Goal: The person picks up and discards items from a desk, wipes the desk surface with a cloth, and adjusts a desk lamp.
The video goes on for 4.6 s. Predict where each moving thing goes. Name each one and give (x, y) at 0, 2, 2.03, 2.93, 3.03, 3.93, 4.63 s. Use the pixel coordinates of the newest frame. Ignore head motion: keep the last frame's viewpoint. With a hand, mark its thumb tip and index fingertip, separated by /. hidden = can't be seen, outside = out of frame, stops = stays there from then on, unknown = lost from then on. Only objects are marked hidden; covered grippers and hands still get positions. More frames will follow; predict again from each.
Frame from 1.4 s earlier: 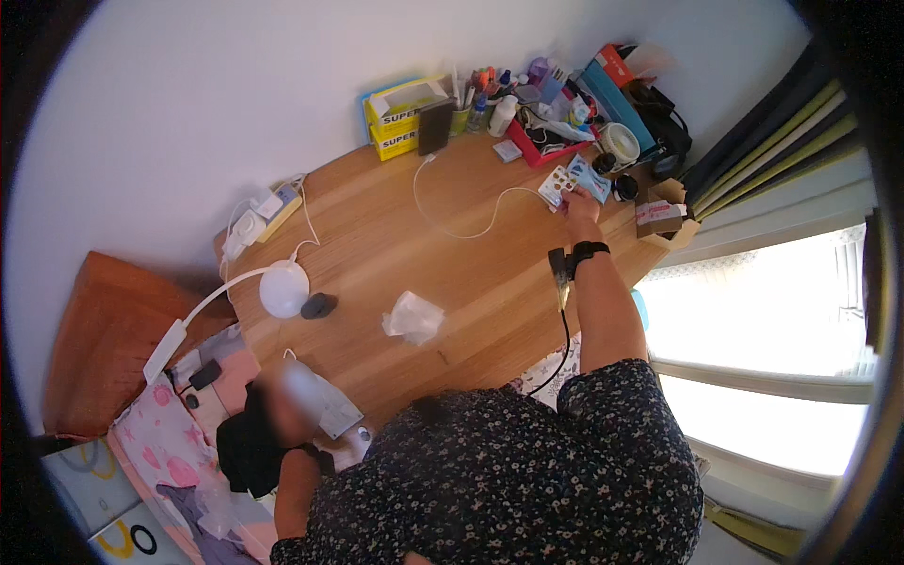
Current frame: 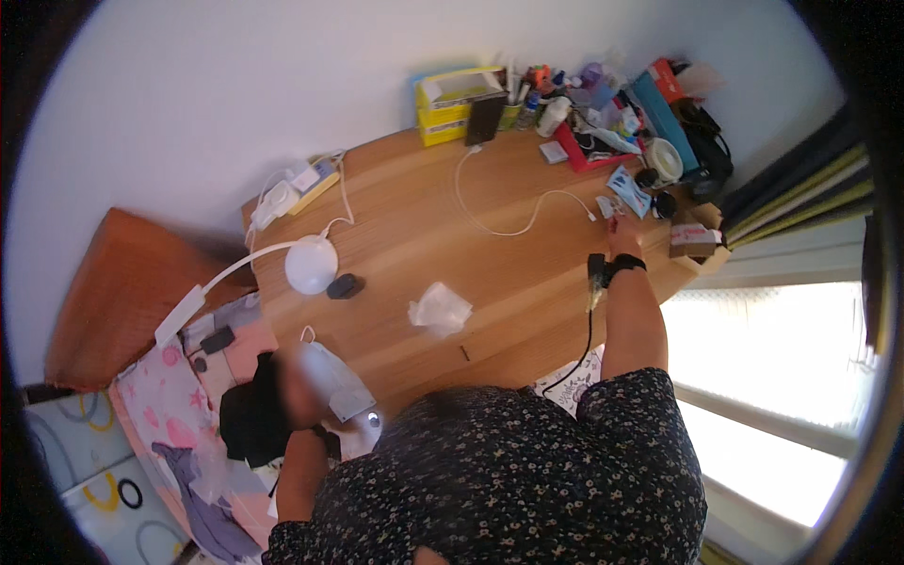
white charging cable: (508, 234) (589, 161) (588, 161) (587, 155) (587, 157) (594, 179) (572, 179)
right hand: (615, 211)/(610, 211) (618, 178)/(617, 174) (614, 180)/(613, 176) (619, 165)/(622, 163) (621, 165)/(624, 164) (633, 178)/(639, 177) (472, 328)/(441, 317)

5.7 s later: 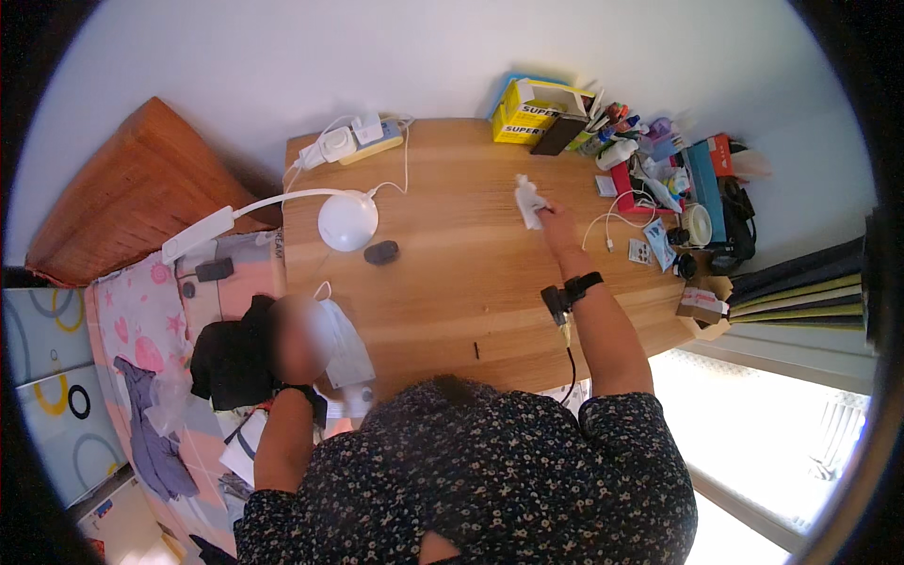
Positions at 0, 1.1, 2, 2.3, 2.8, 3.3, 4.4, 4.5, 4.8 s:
crumpled white wipe: (530, 202) (467, 194) (434, 136) (418, 164) (440, 295) (493, 246) (416, 300) (419, 302) (422, 311)
small dark box: (381, 253) (381, 253) (381, 253) (381, 253) (381, 253) (381, 253) (369, 253) (377, 251) (423, 270)
left hand: (309, 325)/(304, 309) (312, 333)/(304, 314) (312, 331)/(306, 311) (310, 335)/(304, 315) (308, 332)/(302, 315) (304, 325)/(302, 319) (380, 256)/(375, 225) (383, 257)/(379, 228) (416, 276)/(414, 253)
right hand: (539, 210)/(535, 203) (476, 203)/(475, 200) (441, 154)/(441, 147) (433, 174)/(419, 164) (452, 302)/(439, 296) (498, 251)/(494, 242) (437, 299)/(424, 290) (437, 300)/(423, 292) (430, 281)/(435, 263)

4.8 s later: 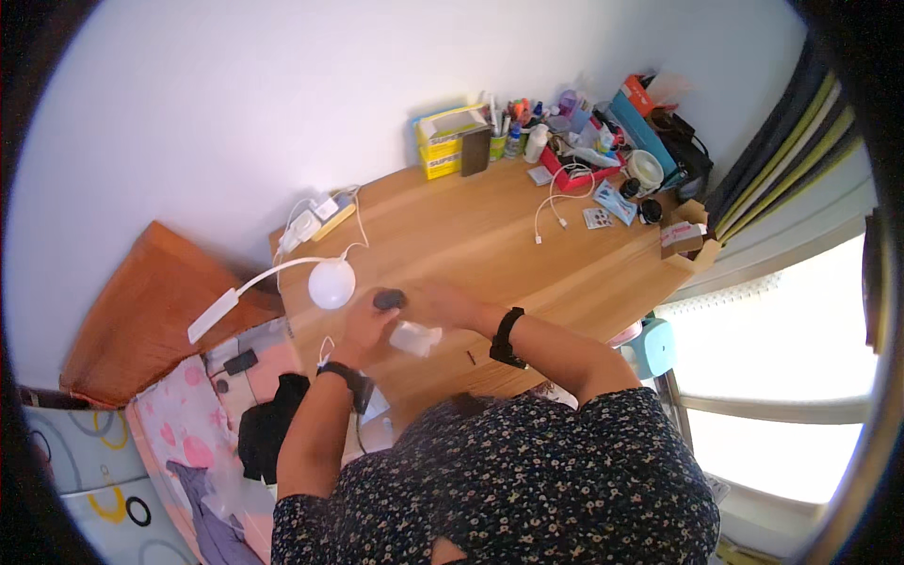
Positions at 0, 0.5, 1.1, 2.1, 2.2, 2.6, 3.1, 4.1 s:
small dark box: (388, 299) (471, 251) (552, 201) (514, 211) stops
small thin pin: hidden hidden hidden hidden hidden (369, 318) (353, 333) (359, 340)
left hand: (395, 311)/(389, 293) (414, 337)/(404, 316) (338, 404)/(321, 388) (323, 329)/(319, 331) (331, 324)/(327, 325) (368, 332)/(360, 330) (343, 331)/(343, 323) (344, 346)/(342, 342)
right hand: (409, 312)/(410, 297) (472, 268)/(472, 250) (544, 206)/(571, 197) (508, 262)/(502, 251) (483, 278)/(475, 269) (376, 321)/(374, 320) (364, 344)/(360, 346) (375, 342)/(376, 348)

